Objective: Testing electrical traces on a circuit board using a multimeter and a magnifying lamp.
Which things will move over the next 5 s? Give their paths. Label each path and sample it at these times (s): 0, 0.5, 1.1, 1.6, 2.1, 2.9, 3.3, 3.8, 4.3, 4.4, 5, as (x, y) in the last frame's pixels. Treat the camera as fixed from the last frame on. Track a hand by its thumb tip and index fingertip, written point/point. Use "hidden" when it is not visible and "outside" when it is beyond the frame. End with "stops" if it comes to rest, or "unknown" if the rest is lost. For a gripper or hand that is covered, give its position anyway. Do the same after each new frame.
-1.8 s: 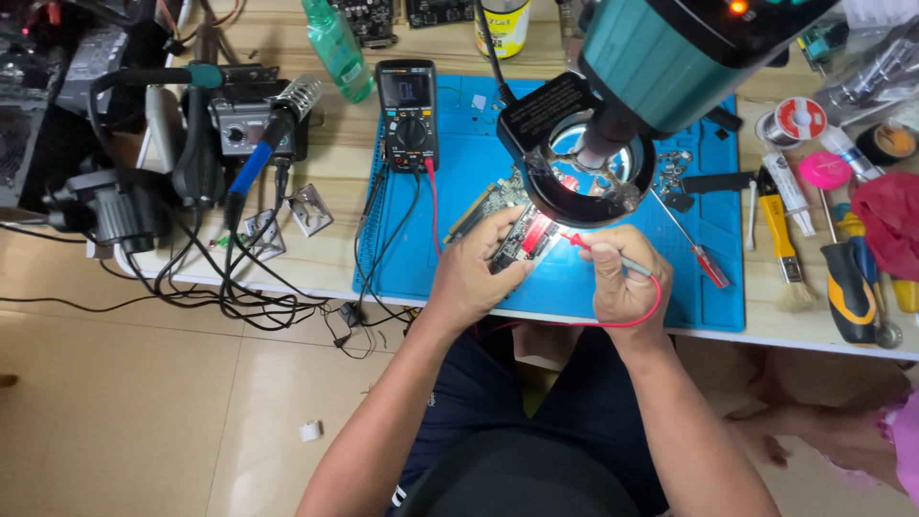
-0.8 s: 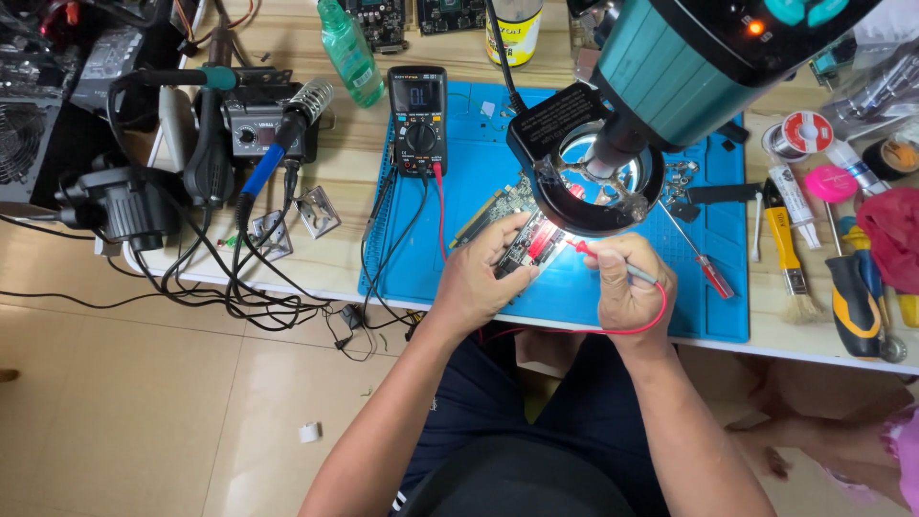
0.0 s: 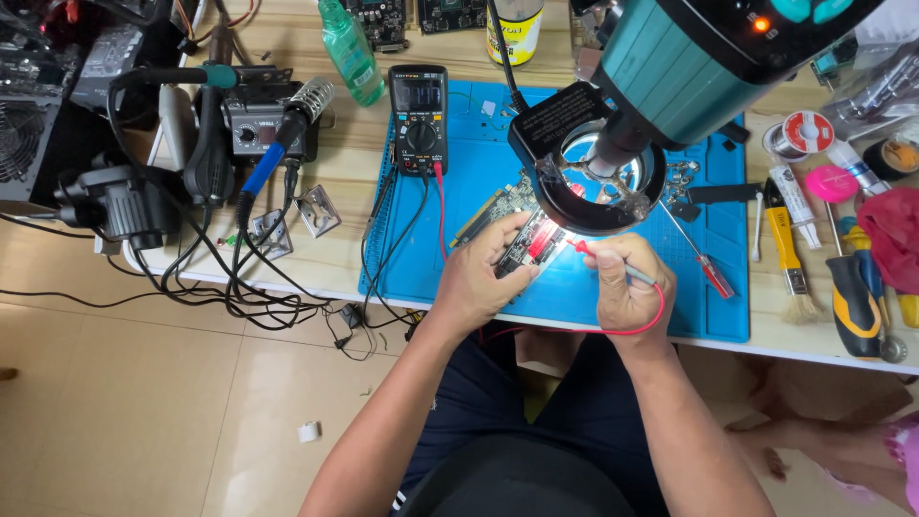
red multimeter probe: (616, 261) (616, 261) (615, 261) (619, 265) (619, 262) (617, 262) (617, 262) (617, 263) (618, 264) (624, 269) (583, 282)
left hand: (529, 270)/(522, 211) (529, 270)/(522, 211) (529, 270)/(522, 212) (528, 268)/(521, 211) (531, 270)/(525, 211) (534, 270)/(526, 212) (532, 270)/(525, 212) (529, 269)/(524, 211) (529, 269)/(523, 212) (527, 267)/(519, 208) (506, 252)/(526, 199)
right hand: (607, 245)/(591, 249) (607, 245)/(591, 250) (608, 246)/(592, 250) (614, 251)/(596, 251) (614, 249)/(595, 247) (610, 247)/(594, 249) (611, 247)/(595, 248) (611, 247)/(595, 248) (611, 249)/(596, 249) (621, 252)/(600, 252) (560, 273)/(563, 264)

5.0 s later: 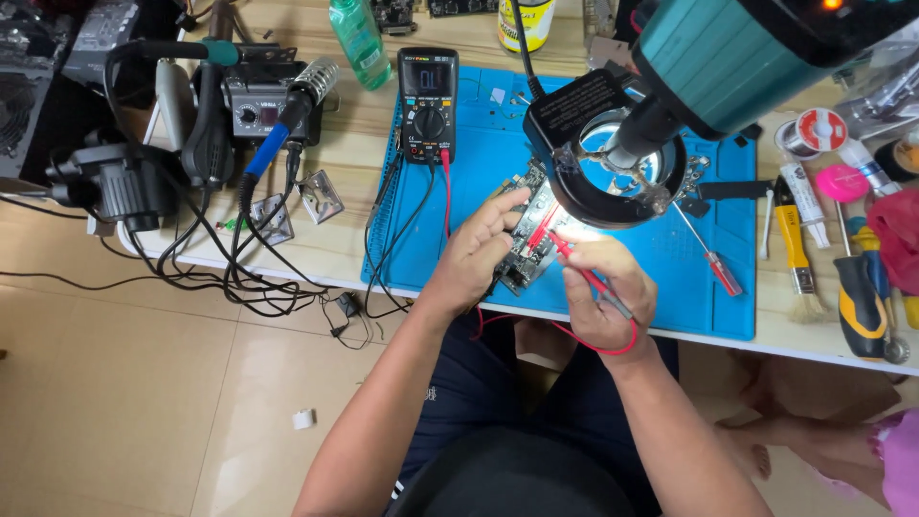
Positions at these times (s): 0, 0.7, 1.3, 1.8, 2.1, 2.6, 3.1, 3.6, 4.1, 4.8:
red multimeter probe: (589, 276) (587, 275) (574, 259) (569, 267) (561, 270) (561, 260) (561, 253) (558, 252) (568, 261) (568, 257)
black power connector with yellow and black wires: hidden (500, 277) (506, 275) (502, 276) (500, 273) (510, 264) (511, 264) (513, 270) (523, 273) (525, 269)
left hand: (509, 244)/(531, 190) (503, 246)/(529, 192) (516, 233)/(524, 193) (510, 236)/(519, 195) (508, 235)/(523, 198) (508, 232)/(525, 200) (508, 239)/(523, 193) (488, 241)/(498, 220) (522, 284)/(512, 263) (509, 267)/(511, 264)
right hand: (565, 266)/(569, 257) (556, 265)/(554, 258) (544, 265)/(546, 236) (534, 272)/(536, 247) (529, 276)/(530, 254) (539, 263)/(534, 243) (538, 260)/(535, 229) (529, 265)/(527, 232) (536, 266)/(538, 235) (537, 265)/(539, 239)

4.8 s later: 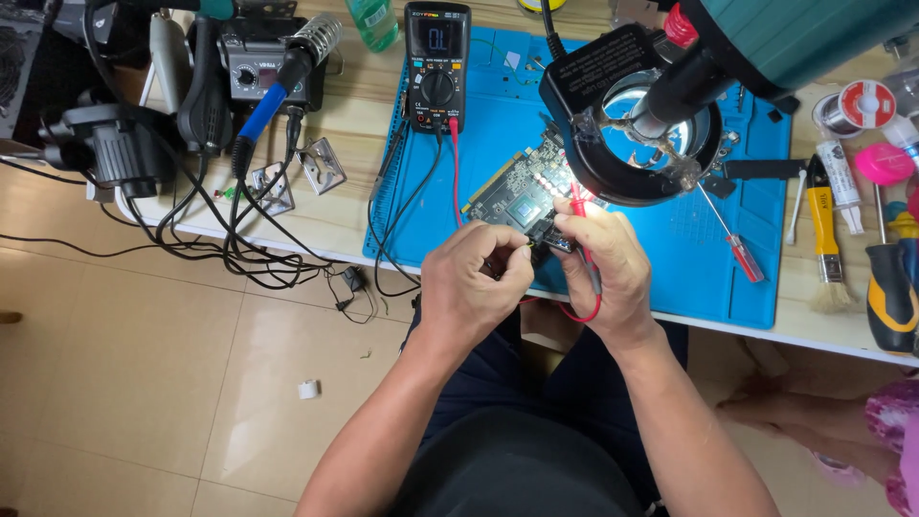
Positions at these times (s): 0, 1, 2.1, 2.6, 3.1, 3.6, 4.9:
red multimeter probe: (584, 238) (590, 237) (597, 240) (595, 243) (596, 241) (590, 241) (606, 250)
left hand: (521, 247)/(524, 244) (522, 239)/(528, 253) (534, 266)/(528, 247) (527, 261)/(529, 252) (530, 278)/(524, 254) (514, 268)/(524, 257) (537, 260)/(541, 258)
right hand: (550, 246)/(554, 218) (552, 243)/(556, 219) (560, 243)/(567, 217) (557, 245)/(564, 216) (559, 242)/(566, 213) (551, 245)/(560, 216) (559, 262)/(577, 218)

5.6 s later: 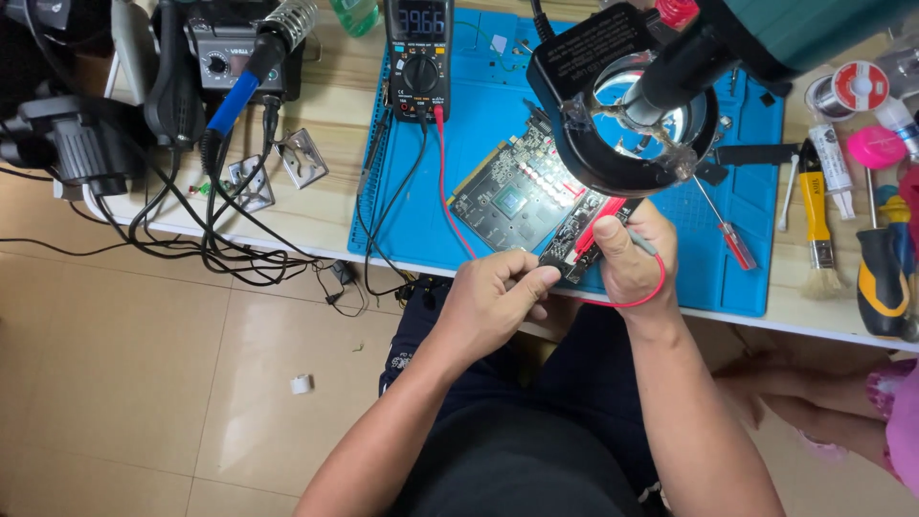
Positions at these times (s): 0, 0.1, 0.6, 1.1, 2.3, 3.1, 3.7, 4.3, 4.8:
small circuit board with red slot: (586, 233) (589, 231) (610, 232) (618, 229) (607, 213) stops
red multimeter probe: (633, 236) (639, 236) (655, 238) (662, 229) (670, 225) (660, 235) stops
black power connector with yellow and black wires: (547, 264) (550, 264) (559, 265) (503, 265) (480, 223) (507, 207) (514, 211) (504, 220) (496, 212)
left hand: (553, 271)/(549, 292) (555, 271)/(549, 288) (566, 267)/(564, 291) (482, 258)/(508, 261) (495, 247)/(492, 205) (508, 233)/(494, 192) (510, 237)/(503, 198) (510, 246)/(509, 200) (499, 229)/(501, 191)
right hand: (601, 208)/(583, 196) (609, 207)/(591, 194) (621, 210)/(616, 189) (619, 200)/(633, 182) (697, 212)/(692, 198) (517, 224)/(516, 221) (518, 226)/(515, 223) (513, 234)/(511, 240) (515, 234)/(516, 235)

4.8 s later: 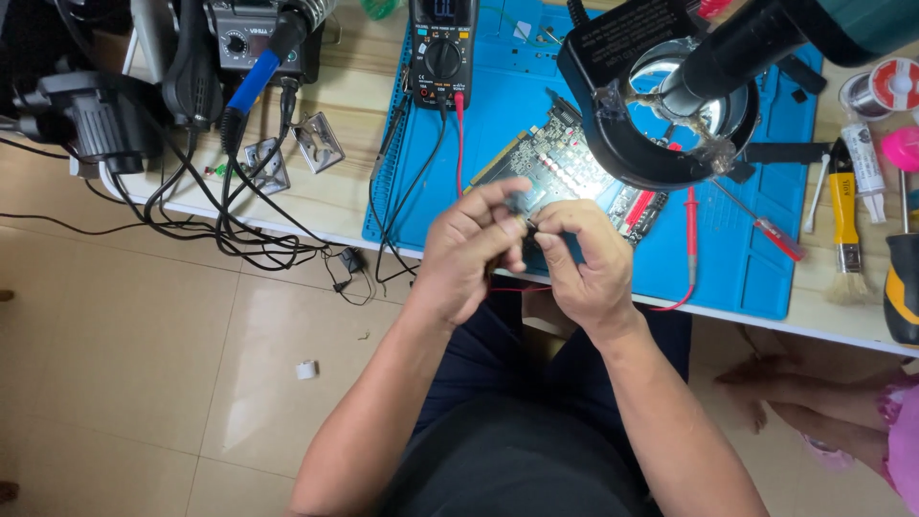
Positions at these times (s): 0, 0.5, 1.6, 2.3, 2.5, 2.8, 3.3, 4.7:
black power connector with yellow and black wires: (518, 204) (331, 157) (520, 235) (534, 241) (538, 241) (540, 243) (544, 240) (547, 239)
left hand: (520, 222)/(524, 183) (328, 183)/(339, 132) (508, 253)/(506, 217) (515, 244)/(522, 230) (524, 259)/(526, 231) (527, 255)/(530, 233) (530, 232)/(532, 237) (539, 231)/(540, 235)
right hand: (539, 227)/(539, 229) (508, 242)/(509, 243) (544, 242)/(552, 206) (542, 242)/(529, 218) (551, 243)/(529, 220) (551, 243)/(531, 224) stops

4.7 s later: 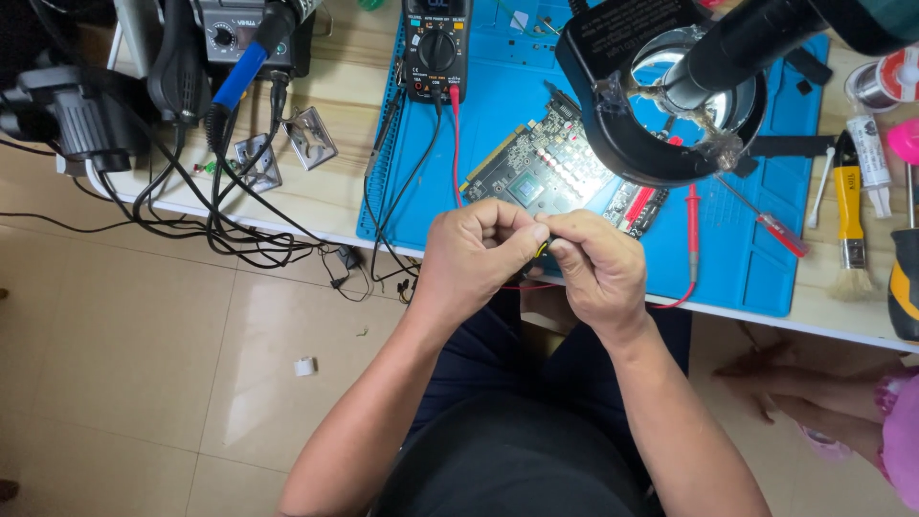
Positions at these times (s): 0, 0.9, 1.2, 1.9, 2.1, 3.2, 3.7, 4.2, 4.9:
black power connector with yellow and black wires: (547, 238) (545, 235) (543, 237) (517, 197) (523, 196) (530, 211) (525, 214) (524, 217) (523, 210)
left hand: (538, 230)/(539, 234) (538, 267)/(536, 223) (527, 260)/(532, 224) (534, 208)/(521, 181) (534, 205)/(524, 175) (523, 196)/(538, 172) (520, 199)/(535, 174) (520, 204)/(537, 182) (516, 228)/(522, 185)
right hand: (549, 237)/(534, 225) (550, 235)/(545, 210) (556, 236)/(550, 216) (521, 247)/(532, 251) (525, 238)/(526, 234) (539, 227)/(533, 220) (532, 234)/(533, 231) stops

